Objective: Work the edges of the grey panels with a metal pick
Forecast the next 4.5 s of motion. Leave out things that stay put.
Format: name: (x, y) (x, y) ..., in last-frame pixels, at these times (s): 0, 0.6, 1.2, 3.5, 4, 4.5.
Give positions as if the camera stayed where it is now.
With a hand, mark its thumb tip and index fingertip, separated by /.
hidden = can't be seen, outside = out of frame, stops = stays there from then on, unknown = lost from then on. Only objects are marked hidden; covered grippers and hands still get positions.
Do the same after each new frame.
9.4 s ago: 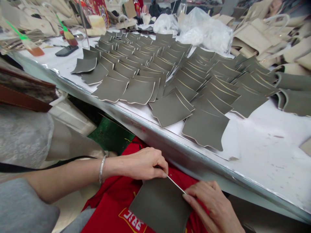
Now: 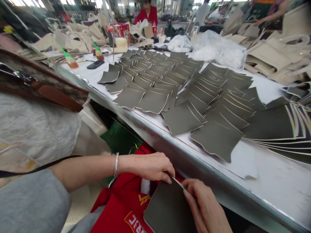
grey panel: (168, 208) (170, 217) (169, 219) outside stops
grey panel: hidden hidden hidden (290, 111) (290, 111) outside
left hand: (171, 185)/(172, 185) (181, 195)/(181, 197) (178, 192)/(179, 195) unknown
right hand: (187, 193)/(188, 199) (189, 196)/(191, 204) (198, 210)/(198, 216) outside outside unknown

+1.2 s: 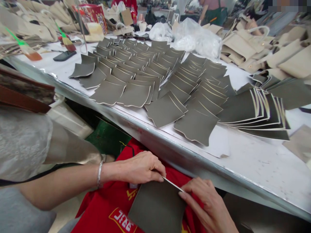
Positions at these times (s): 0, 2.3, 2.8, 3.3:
grey panel: (158, 206) outside stops
grey panel: hidden (254, 95) (254, 95) outside
right hand: (181, 192)/(182, 197) outside (273, 93)/(273, 96) outside

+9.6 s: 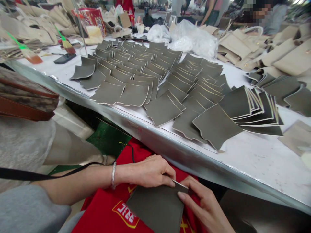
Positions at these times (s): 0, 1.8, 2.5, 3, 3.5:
grey panel: (158, 207) outside outside outside hidden
grey panel: (217, 126) (217, 126) (217, 126) (195, 155) (166, 195)
left hand: (173, 186)/(171, 189) (203, 141)/(211, 140) (201, 151)/(207, 140) (188, 126)/(192, 134) (168, 169)/(168, 169)
right hand: (179, 192)/(180, 199) outside (261, 129)/(270, 136) unknown

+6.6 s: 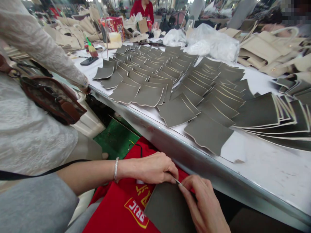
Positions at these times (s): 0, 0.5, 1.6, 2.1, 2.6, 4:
grey panel: (168, 208) (168, 206) (170, 175) (265, 139) outside hidden
grey panel: (208, 133) (208, 133) (208, 133) (208, 133) (208, 133) (171, 187)
left hand: (176, 185)/(174, 186) (173, 179)/(172, 183) (184, 171)/(177, 177) (188, 145)/(180, 155) unknown
right hand: (182, 188)/(185, 196) (189, 195)/(188, 201) unknown

